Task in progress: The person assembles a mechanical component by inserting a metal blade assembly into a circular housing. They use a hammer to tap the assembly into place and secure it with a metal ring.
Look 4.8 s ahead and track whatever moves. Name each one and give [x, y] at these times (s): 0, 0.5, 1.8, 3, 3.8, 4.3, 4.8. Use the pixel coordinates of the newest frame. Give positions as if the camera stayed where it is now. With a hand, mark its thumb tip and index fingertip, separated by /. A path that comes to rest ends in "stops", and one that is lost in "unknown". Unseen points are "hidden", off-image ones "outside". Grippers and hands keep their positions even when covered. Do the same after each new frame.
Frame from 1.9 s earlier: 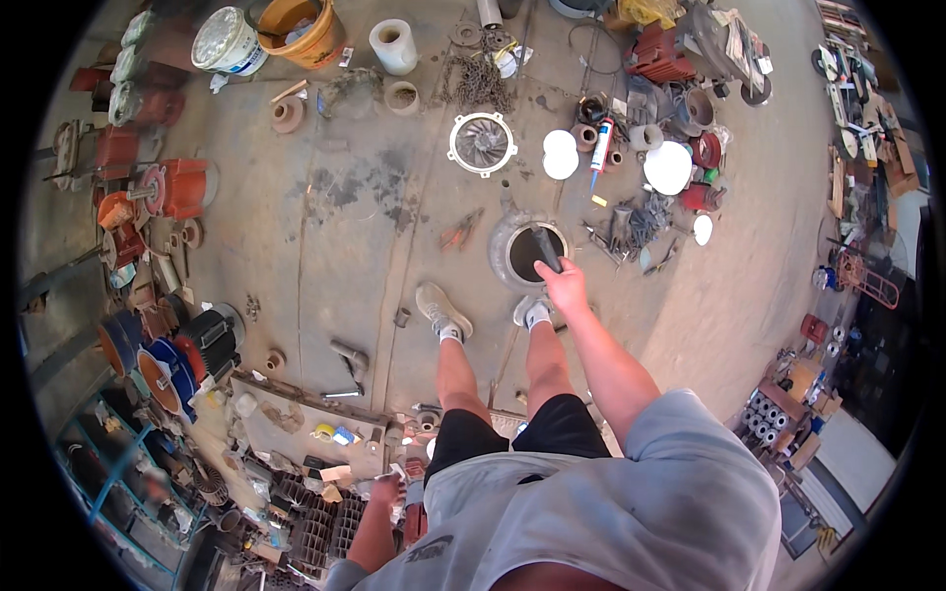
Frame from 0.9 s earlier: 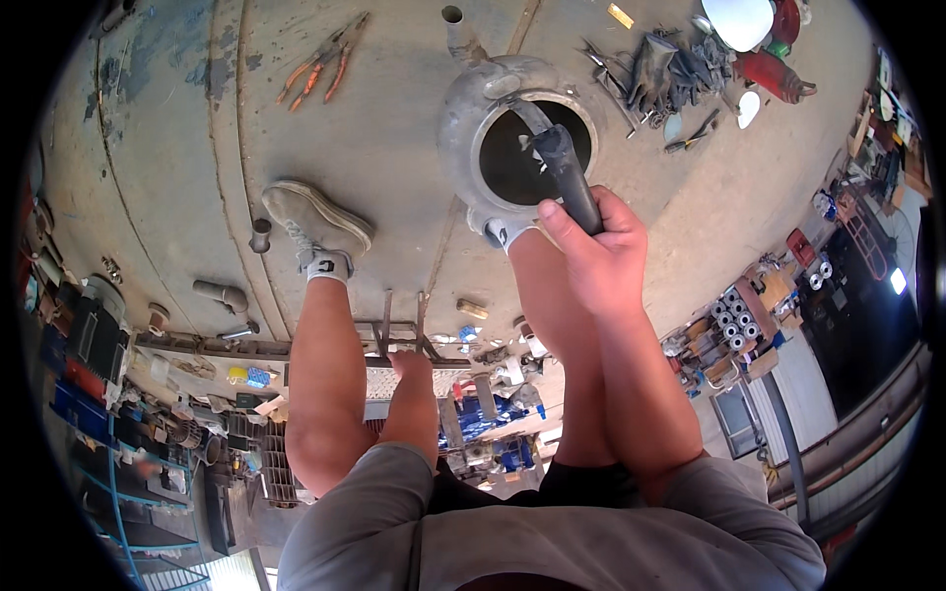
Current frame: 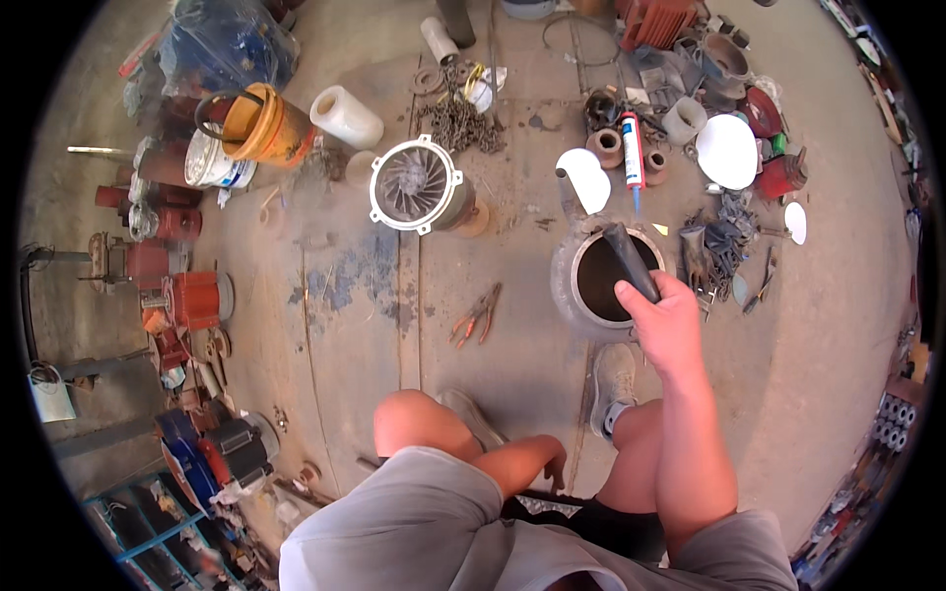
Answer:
metal kettle with black handle: [603, 276] [614, 325] [503, 327] [448, 302] stops
left hand: [561, 488]/[557, 478] [571, 385]/[565, 365] [578, 300]/[592, 330] [475, 217]/[510, 237] stops
right hand: [619, 288]/[627, 297] [644, 291]/[643, 283] [608, 309]/[589, 322] [489, 222]/[499, 253] [479, 220]/[486, 251] [482, 221]/[488, 255] [485, 221]/[494, 254]

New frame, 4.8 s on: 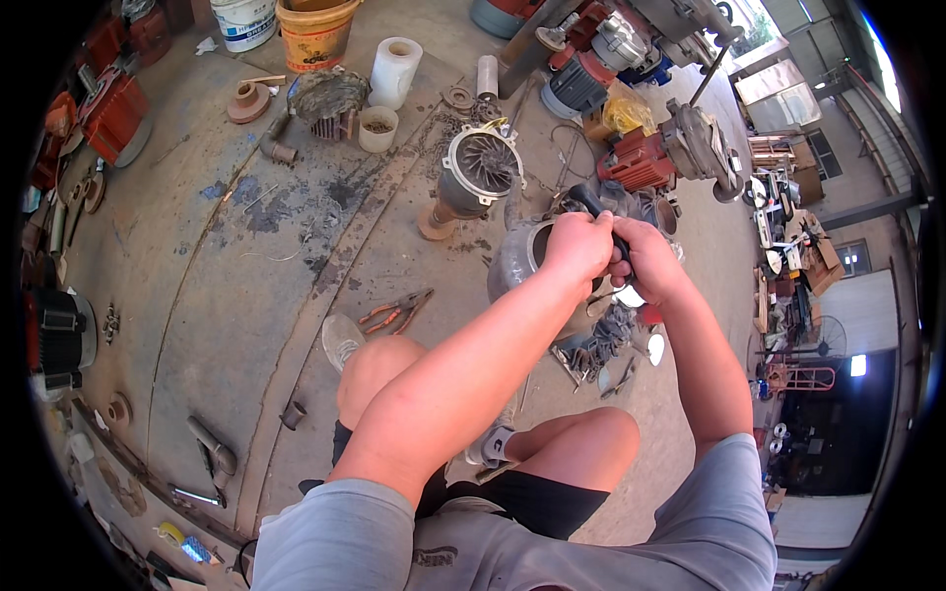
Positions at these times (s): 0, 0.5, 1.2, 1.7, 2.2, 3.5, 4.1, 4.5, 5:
metal kettle with black handle: [523, 263] [524, 261] [525, 263] [524, 263] [522, 264] [509, 323] stops

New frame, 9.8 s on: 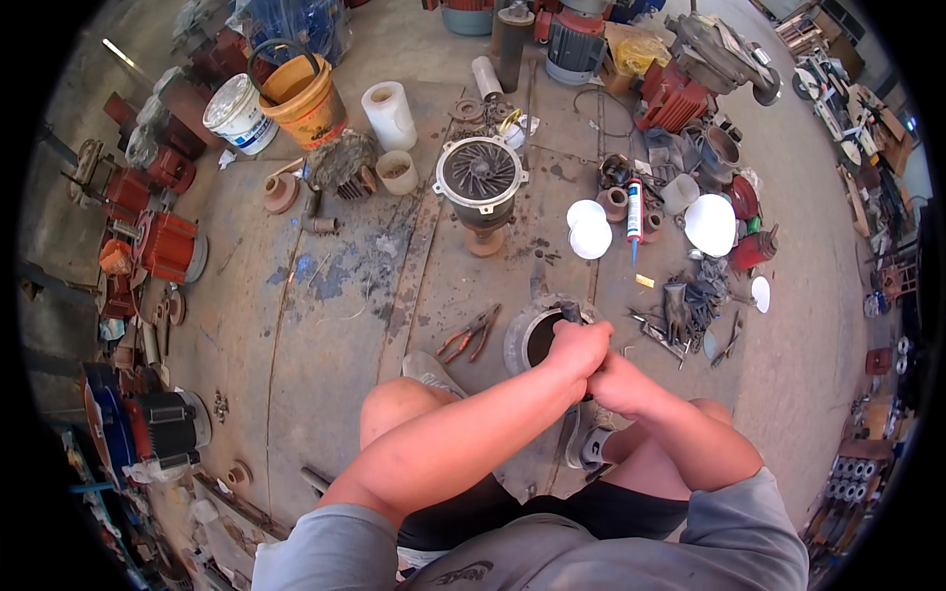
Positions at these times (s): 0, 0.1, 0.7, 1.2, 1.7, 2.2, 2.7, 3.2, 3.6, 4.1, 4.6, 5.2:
metal kettle with black handle: [542, 335] [542, 336] [541, 336] [540, 335] [540, 336] [539, 334] [550, 336] [552, 333] [549, 337] [553, 327] [549, 283] [541, 262]
left hand: [606, 327]/[581, 332] [606, 327]/[580, 332] [607, 327]/[578, 332] [604, 327]/[579, 331] [605, 327]/[583, 334] [604, 328]/[583, 335] [605, 336]/[576, 339] [607, 333]/[582, 338] [606, 335]/[584, 339] [622, 303]/[604, 316] [621, 218]/[609, 237] [601, 189]/[606, 218]
right hand: [574, 385]/[561, 357] [575, 385]/[561, 357] [575, 384]/[560, 353] [573, 384]/[560, 354] [572, 382]/[558, 358] [572, 383]/[560, 357] [571, 390]/[562, 356] [575, 387]/[566, 356] [576, 385]/[568, 362] [630, 320]/[613, 331] [631, 235]/[626, 261] [601, 203]/[602, 230]

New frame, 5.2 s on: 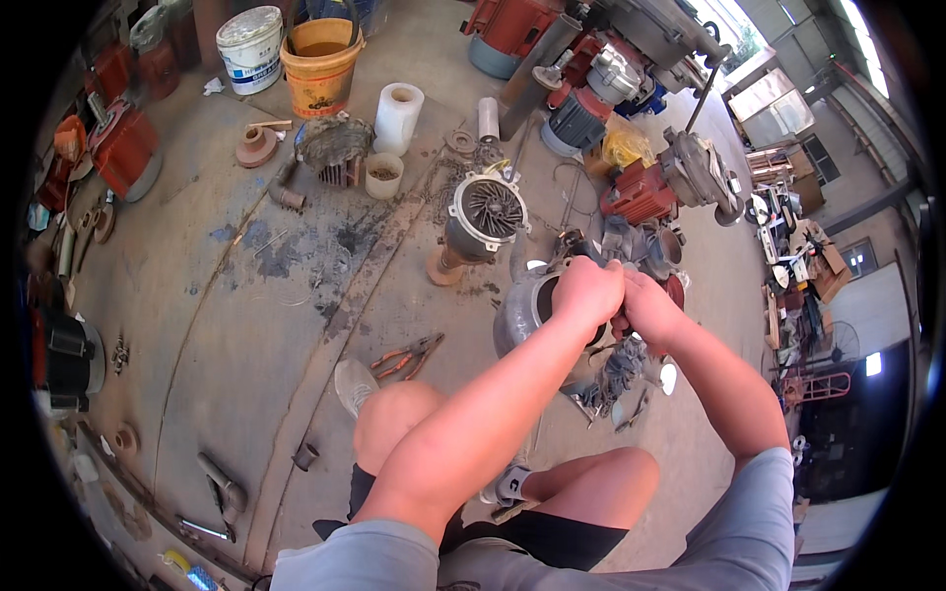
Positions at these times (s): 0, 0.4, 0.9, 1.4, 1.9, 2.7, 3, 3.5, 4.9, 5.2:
metal kettle with black handle: [540, 307] [537, 308] [533, 308] [539, 322] [548, 396] [278, 386] [199, 414] [205, 433] [247, 371] [247, 371]
left hand: [607, 262]/[600, 286] [607, 257]/[604, 278] [607, 257]/[605, 281] [619, 300]/[601, 313] [544, 325]/[543, 334] [167, 249]/[178, 271] [165, 349]/[164, 368] [176, 393]/[177, 403] [471, 273]/[455, 236] [469, 273]/[460, 246]
right hand: [612, 274]/[605, 295] [609, 265]/[603, 289] [608, 265]/[602, 288] [618, 331]/[597, 332] [617, 353]/[598, 358] [678, 356]/[665, 351] [676, 359]/[666, 353] [679, 389]/[673, 381] [452, 290]/[476, 260] [443, 264]/[455, 246]

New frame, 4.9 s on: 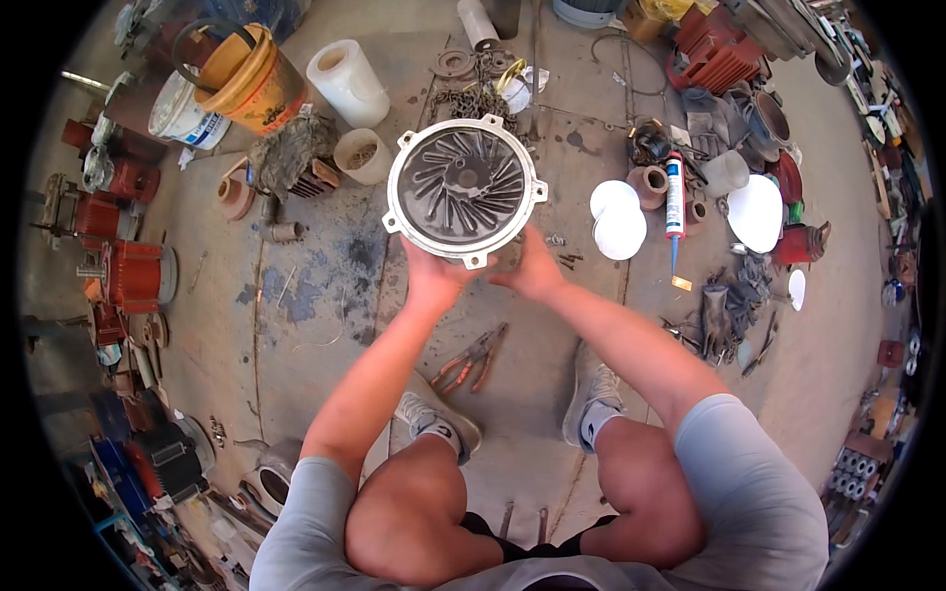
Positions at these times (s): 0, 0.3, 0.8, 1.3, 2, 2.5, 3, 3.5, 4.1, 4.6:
left hand: [496, 261]/[457, 215] [495, 261]/[471, 224] [490, 256]/[468, 224] [491, 259]/[469, 223] [494, 261]/[477, 223] [493, 262]/[476, 223] stops
right hand: [492, 276]/[515, 221] [469, 244]/[478, 213] [473, 239]/[479, 216] [469, 247]/[470, 215] [486, 246]/[474, 216] [477, 241]/[480, 206] [492, 246]/[481, 216] [479, 243]/[478, 210] [480, 244]/[483, 209] [488, 248]/[478, 212]

